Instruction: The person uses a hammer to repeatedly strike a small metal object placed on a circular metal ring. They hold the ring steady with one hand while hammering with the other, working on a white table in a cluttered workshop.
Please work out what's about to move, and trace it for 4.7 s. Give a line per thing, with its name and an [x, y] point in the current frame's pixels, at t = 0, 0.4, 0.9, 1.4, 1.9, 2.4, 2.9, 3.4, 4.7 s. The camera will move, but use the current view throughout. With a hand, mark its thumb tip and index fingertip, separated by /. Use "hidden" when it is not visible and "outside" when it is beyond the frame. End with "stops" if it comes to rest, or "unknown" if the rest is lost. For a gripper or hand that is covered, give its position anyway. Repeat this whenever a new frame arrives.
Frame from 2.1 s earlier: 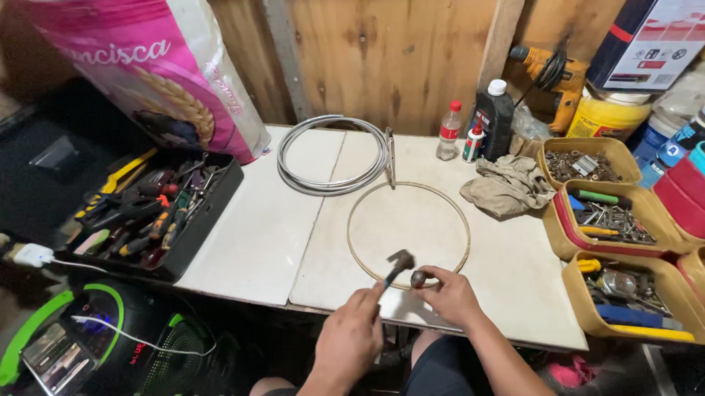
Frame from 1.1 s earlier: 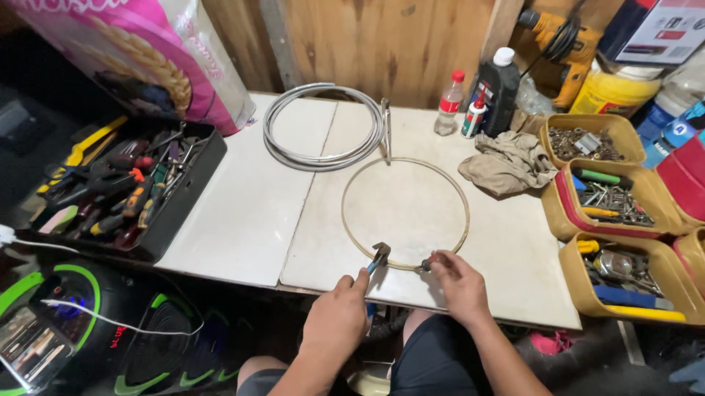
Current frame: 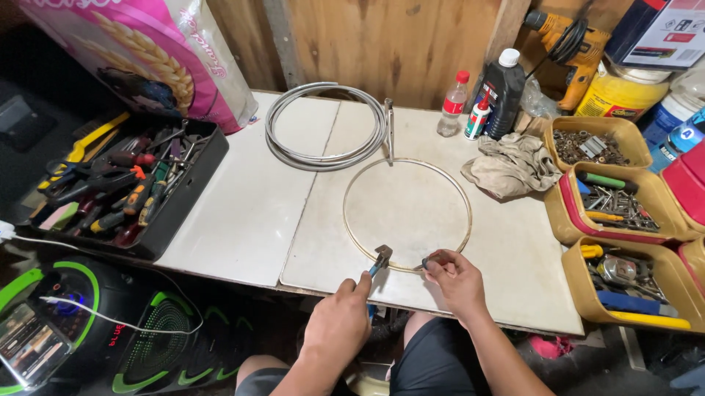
claw hammer with blue handle: [373, 270] [375, 269] [407, 241] [410, 240] [393, 261] [401, 264] [363, 273] [366, 266] [371, 270]
left hand: [358, 309]/[364, 273] [359, 312]/[365, 274] [388, 281]/[393, 246] [388, 282]/[395, 247] [375, 294]/[386, 259] [383, 299]/[393, 265] [349, 309]/[354, 278] [350, 304]/[356, 271] [360, 312]/[363, 276]
right hand: [430, 264]/[434, 254] [420, 268]/[427, 257] [408, 271]/[416, 258] [407, 272]/[413, 259] [407, 275]/[412, 260] [405, 274]/[409, 261] [409, 276]/[416, 263] [427, 267]/[428, 270] [434, 261]/[440, 255]

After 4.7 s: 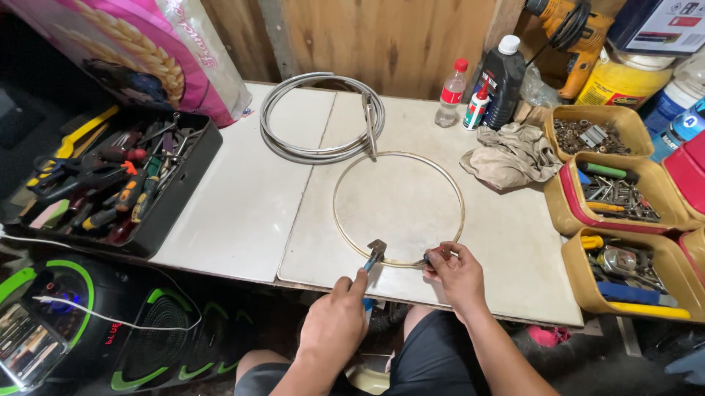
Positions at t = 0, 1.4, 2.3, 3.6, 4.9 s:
claw hammer with blue handle: [369, 264] [369, 265] [367, 271] [402, 272] [356, 264]
left hand: [358, 306]/[361, 270] [360, 309]/[361, 271] [353, 309]/[361, 274] [388, 302]/[386, 271] [343, 303]/[347, 271]
right hand: [433, 254]/[439, 248] [424, 264]/[430, 236] [416, 263]/[416, 232] [429, 261]/[411, 256] [424, 264]/[434, 246]

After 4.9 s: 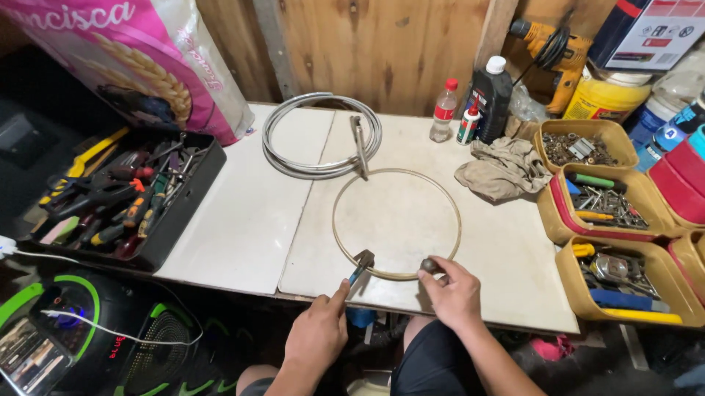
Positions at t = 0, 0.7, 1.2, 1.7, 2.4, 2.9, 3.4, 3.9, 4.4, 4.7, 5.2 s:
claw hammer with blue handle: [355, 275] [368, 283] [369, 281] [369, 280] [370, 281] [361, 279] stops
short punch tool with round dark head: [430, 267] [440, 270] [444, 264] [434, 264] [435, 266] [424, 264] [425, 267] [427, 267] [427, 266] [426, 265] [421, 264]
left hand: [342, 313]/[346, 282] [354, 319]/[359, 288] [354, 317]/[359, 286] [353, 317]/[357, 286] [353, 318]/[358, 286] [345, 316]/[350, 284] [344, 315]/[349, 283] [344, 315]/[349, 284] [345, 315]/[350, 285] stops
right hand: [421, 274]/[430, 257] [447, 260]/[441, 263] [452, 258]/[443, 262] [434, 267]/[438, 252] [437, 267]/[440, 253] [417, 274]/[423, 257] [425, 270]/[428, 256] [428, 269]/[431, 256] [428, 270]/[431, 256] [424, 272]/[428, 257] [414, 275]/[419, 256]

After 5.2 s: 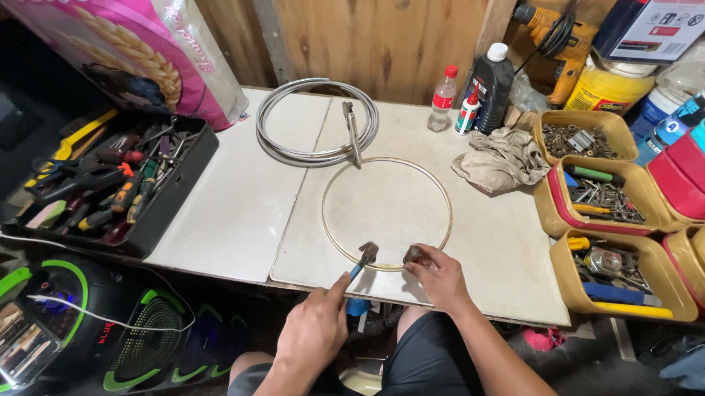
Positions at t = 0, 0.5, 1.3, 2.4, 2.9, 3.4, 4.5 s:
claw hammer with blue handle: [357, 268] [389, 254] [399, 269] [352, 270] [348, 272] [353, 273] [355, 272]
left hand: [342, 304]/[346, 274] [366, 301]/[376, 260] [371, 318]/[387, 273] [337, 309]/[343, 276] [333, 311]/[337, 279] [338, 314]/[343, 278] [339, 313]/[344, 280]
right hand: [407, 266]/[413, 247] [400, 271]/[404, 253] [400, 273]/[400, 266] [401, 273]/[404, 253] [426, 259]/[429, 250] stops

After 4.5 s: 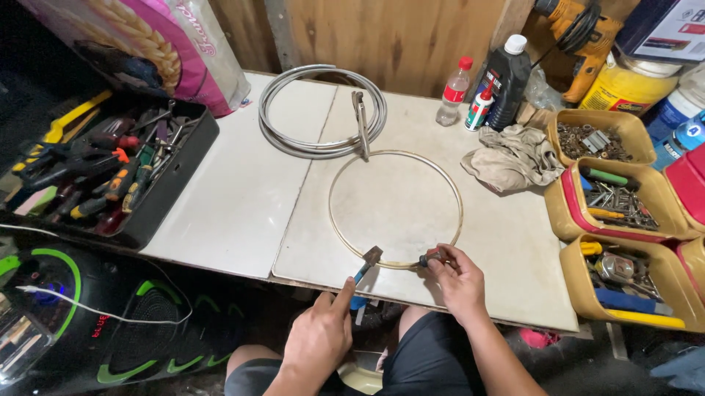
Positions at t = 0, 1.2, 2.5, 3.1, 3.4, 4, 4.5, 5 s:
claw hammer with blue handle: [362, 272] [370, 262] [410, 273] [372, 268] [361, 272] stops
short punch tool with round dark head: [430, 259] [419, 257] [419, 262] [415, 258] [415, 258] [432, 258] [396, 264] [443, 261]
left hand: [345, 314]/[351, 279] [354, 302]/[358, 269] [381, 322]/[397, 278] [358, 311]/[361, 273] [348, 314]/[350, 278] stops
right hand: [433, 263]/[438, 248] [411, 267]/[415, 251] [407, 272]/[427, 275] [409, 271]/[411, 253] [403, 267]/[412, 252] [431, 262]/[437, 249] [387, 273]/[393, 251] [450, 259]/[446, 254]

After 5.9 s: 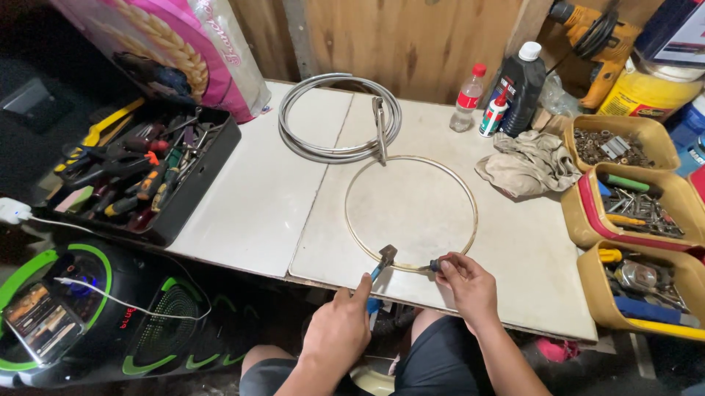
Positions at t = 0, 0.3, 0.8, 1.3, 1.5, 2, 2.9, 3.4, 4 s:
claw hammer with blue handle: [378, 271] [378, 270] [377, 270] [408, 248] [404, 258] [412, 251] [377, 268] stops
short punch tool with round dark head: [439, 265] [437, 265] [429, 260] [417, 260] [416, 262] [416, 262] [415, 262] [432, 266] [424, 263]
left hand: [364, 313]/[366, 275] [362, 313]/[366, 276] [362, 307]/[366, 274] [388, 295]/[392, 253] [380, 301]/[389, 265] [386, 299]/[397, 258] [362, 307]/[367, 273] [354, 312]/[361, 273] [356, 311]/[364, 273]
right hand: [444, 264]/[445, 257] [441, 267]/[444, 256] [424, 269]/[428, 253] [407, 272]/[410, 257] [407, 274]/[410, 253] [407, 274]/[410, 257] [406, 275]/[411, 256] [433, 264]/[439, 254] [414, 273]/[430, 248]

